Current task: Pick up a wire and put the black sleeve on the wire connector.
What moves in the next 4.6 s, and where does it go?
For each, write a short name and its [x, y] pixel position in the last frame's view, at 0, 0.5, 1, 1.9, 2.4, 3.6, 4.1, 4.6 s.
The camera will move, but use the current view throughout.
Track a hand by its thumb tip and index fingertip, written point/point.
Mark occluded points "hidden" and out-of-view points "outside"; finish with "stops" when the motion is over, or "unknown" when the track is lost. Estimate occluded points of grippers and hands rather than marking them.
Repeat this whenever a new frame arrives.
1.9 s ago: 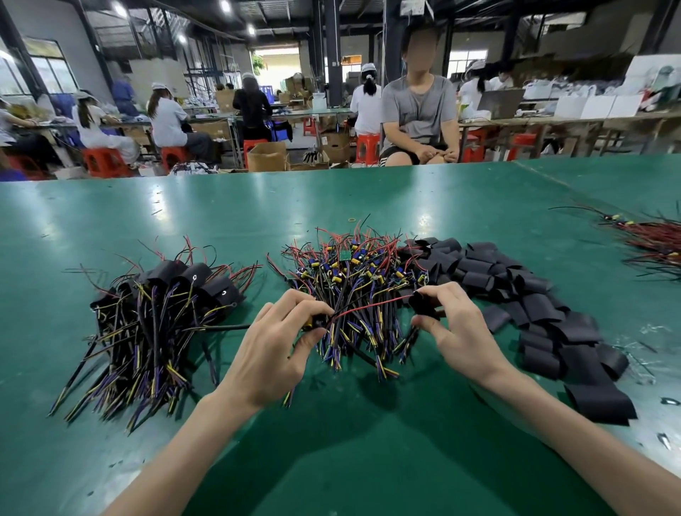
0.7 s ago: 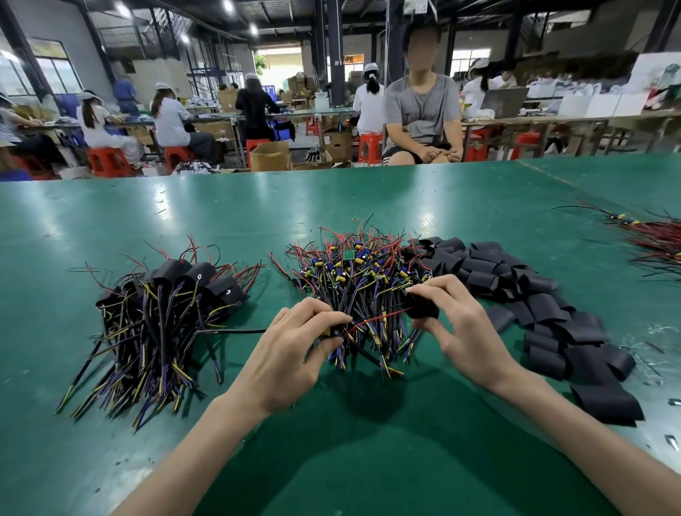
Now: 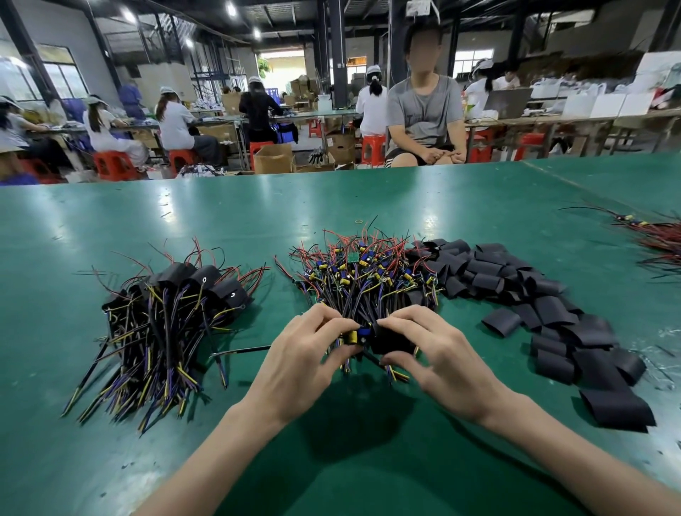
wire with connector: [354, 336] [356, 340] [359, 349] [298, 293] [179, 280] hidden hidden hidden
black sleeve: [392, 339] [392, 342] [387, 350] [327, 285] [190, 268] [199, 269] hidden hidden
wire with connector: hidden hidden hidden hidden hidden [336, 305] [326, 298] [296, 338]
black sleeve: [502, 321] [502, 321] [502, 321] [502, 321] hidden [453, 323] stops
left hand: [357, 345]/[355, 326] [360, 348]/[360, 326] [360, 355]/[367, 325] [295, 295]/[294, 286] [163, 309]/[164, 282] [267, 344]/[274, 340] [315, 311]/[320, 304] [281, 339]/[291, 322]
right hand: [383, 358]/[378, 323] [381, 358]/[376, 324] [384, 362]/[372, 332] [416, 306]/[423, 267] [474, 342]/[470, 319] [443, 323]/[464, 320] [441, 322]/[463, 318] [438, 322]/[456, 314]

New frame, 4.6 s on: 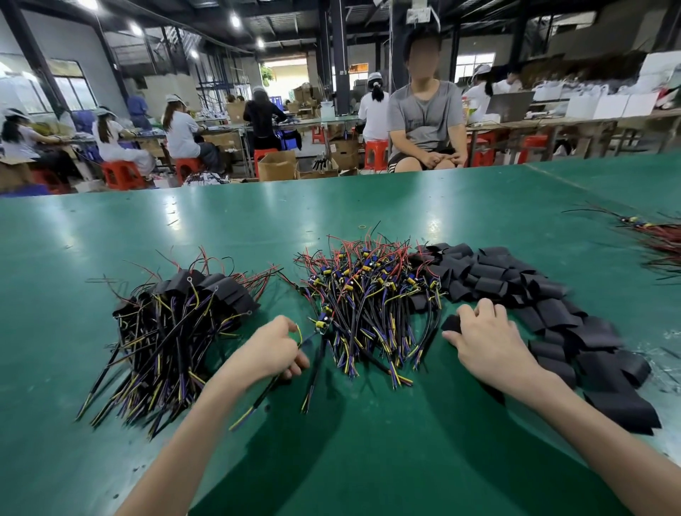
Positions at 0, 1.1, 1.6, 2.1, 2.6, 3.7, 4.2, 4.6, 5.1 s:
wire with connector: [301, 344] [360, 345] [334, 331] [333, 332] [343, 336] [347, 334] [347, 334] [351, 338] [355, 350]
black sleeve: [452, 325] [433, 316] [434, 310] [433, 313] [432, 312] [435, 307] [432, 305] [427, 313] [426, 319]
left hand: [287, 345]/[297, 328] [370, 349]/[363, 344] [352, 327]/[351, 328] [347, 329]/[345, 331] [353, 334]/[352, 333] [353, 329]/[349, 334] [352, 331]/[348, 330] [356, 333]/[354, 333] [382, 359]/[367, 322]
right hand: [442, 326]/[460, 319] [419, 328]/[424, 298] [425, 323]/[428, 301] [421, 327]/[423, 301] [420, 325]/[425, 296] [419, 318]/[432, 290] [423, 323]/[428, 289] [421, 333]/[420, 298] [431, 320]/[423, 313]

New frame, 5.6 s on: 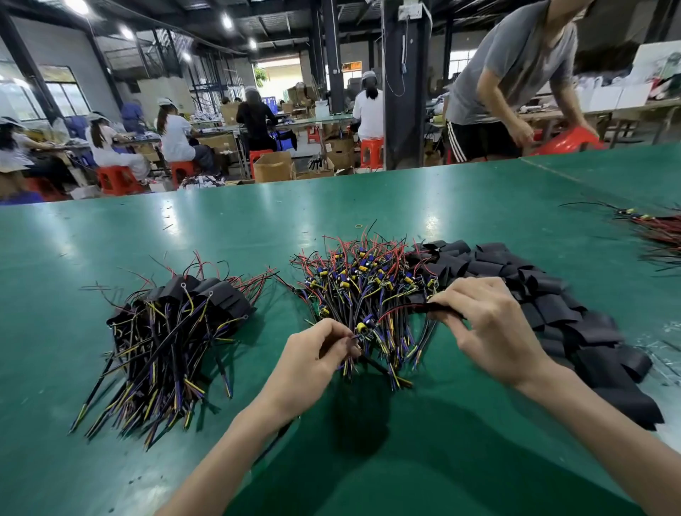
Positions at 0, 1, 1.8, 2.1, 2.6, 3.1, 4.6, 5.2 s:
wire with connector: [359, 332] [367, 340] [371, 361] [373, 363] [362, 366] [265, 300] [178, 314] [178, 314]
black sleeve: [428, 306] [407, 335] [398, 353] [394, 358] [385, 363] [293, 281] [184, 290] [184, 290]
wire with connector: hidden hidden hidden hidden hidden hidden [358, 286] [336, 269]
left hand: [347, 340]/[354, 345] [362, 345]/[354, 349] [364, 360]/[360, 364] [368, 362]/[363, 364] [367, 366]/[362, 366] [275, 295]/[271, 292] [359, 284]/[353, 297] [328, 272]/[335, 257]
right hand: [438, 315]/[433, 305] [407, 355]/[399, 321] [400, 368]/[384, 334] [393, 372]/[377, 337] [385, 377]/[372, 346] [409, 324]/[405, 285] [450, 304]/[462, 299] [455, 304]/[460, 288]

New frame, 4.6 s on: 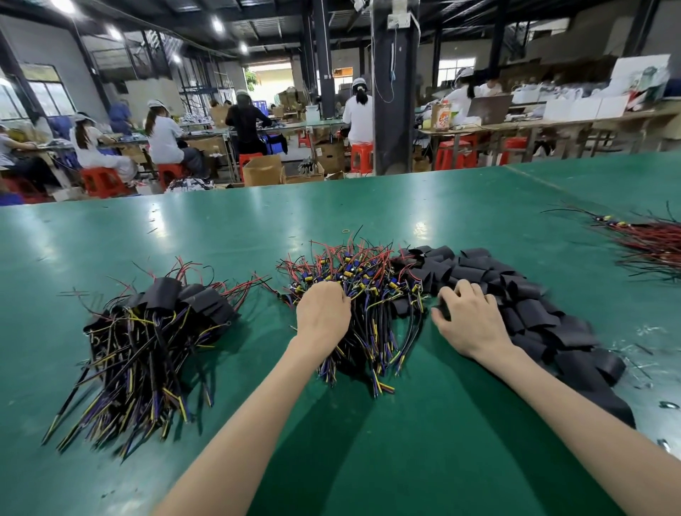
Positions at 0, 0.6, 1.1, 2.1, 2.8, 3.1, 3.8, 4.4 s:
wire with connector: [343, 291] [319, 275] [299, 323] [292, 298] [297, 303] [297, 303] [347, 328] [352, 331]
black sleeve: [445, 309] hidden hidden [413, 305] [408, 307] [408, 307] [377, 332] [377, 336]
left hand: [343, 289]/[337, 302] [311, 278]/[318, 262] [300, 322]/[300, 311] [282, 304]/[290, 291] [287, 306]/[296, 295] [287, 310]/[296, 297] [342, 333]/[344, 316] [345, 335]/[345, 320]
right hand: [434, 309]/[445, 304] [439, 309]/[443, 293] [441, 310]/[445, 290] [404, 317]/[412, 268] [400, 320]/[406, 270] [399, 320]/[407, 271] [371, 346]/[362, 295] [370, 349]/[358, 296]

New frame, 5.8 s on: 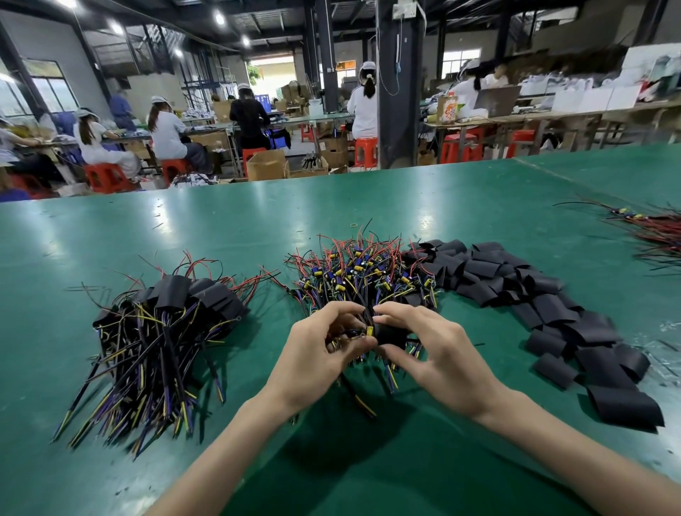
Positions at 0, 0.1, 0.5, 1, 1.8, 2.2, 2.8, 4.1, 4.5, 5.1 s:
wire with connector: [366, 332] [367, 332] [367, 335] [363, 337] [155, 260] [132, 294] hidden hidden hidden hidden
black sleeve: [390, 334] [390, 334] [389, 338] [385, 341] [159, 250] [136, 282] [143, 286] stops
wire with connector: hidden hidden hidden hidden hidden hidden [312, 315] [279, 305] [292, 307] [299, 314]
black sleeve: hidden hidden hidden hidden hidden hidden [430, 300] [428, 300] [417, 307] [419, 305]
left hand: [373, 339]/[368, 315] [363, 332]/[360, 326] [358, 333]/[358, 338] [364, 336]/[364, 338] [161, 279]/[163, 251] [169, 299]/[154, 282] [328, 316]/[316, 307] [305, 298]/[306, 308] [318, 299]/[319, 311] [326, 312]/[329, 319]
right hand: [380, 348]/[372, 305] [378, 349]/[374, 307] [375, 355]/[372, 310] [371, 355]/[368, 311] [402, 320]/[405, 285] [410, 321]/[406, 300] [421, 305]/[417, 296] [425, 313]/[423, 286] [404, 321]/[407, 284] [408, 317]/[412, 283]

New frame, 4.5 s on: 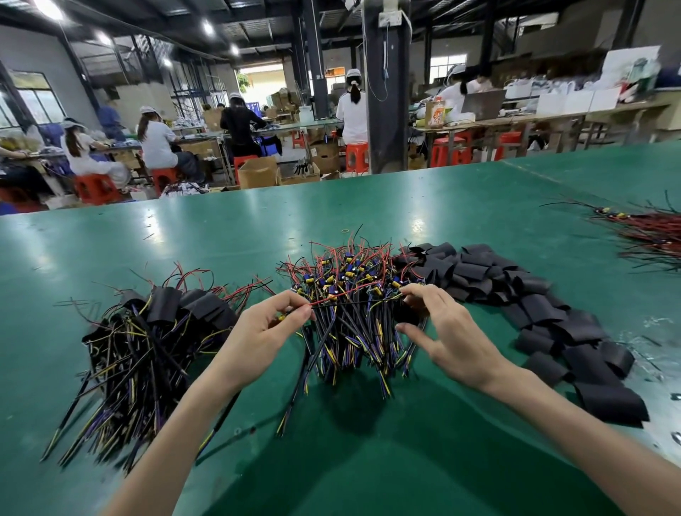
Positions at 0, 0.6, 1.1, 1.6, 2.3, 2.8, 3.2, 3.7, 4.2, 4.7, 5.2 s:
wire with connector: [283, 316] [291, 323] [299, 328] [342, 336] [358, 342] [364, 344] [367, 340] [365, 342] stops
black sleeve: [408, 312] [410, 310] [411, 311] [385, 334] [381, 343] [383, 346] [383, 342] [384, 343] [388, 341] [381, 344] [379, 342]
left hand: [309, 307]/[310, 319] [317, 320]/[321, 327] [326, 328]/[329, 332] [345, 348]/[352, 317] [355, 348]/[367, 327] [355, 348]/[370, 318] [356, 346]/[360, 322] [356, 346]/[355, 323] [356, 345]/[355, 334] [353, 341]/[352, 347] [356, 339]/[356, 343]
right hand: [396, 326]/[398, 289] [399, 321]/[402, 288] [399, 321]/[404, 286] [383, 348]/[375, 309] [380, 353]/[372, 314] [375, 358]/[369, 317] [384, 354]/[381, 311] [380, 354]/[375, 320] [379, 351]/[380, 321] [377, 359]/[371, 327] [372, 357]/[371, 326]

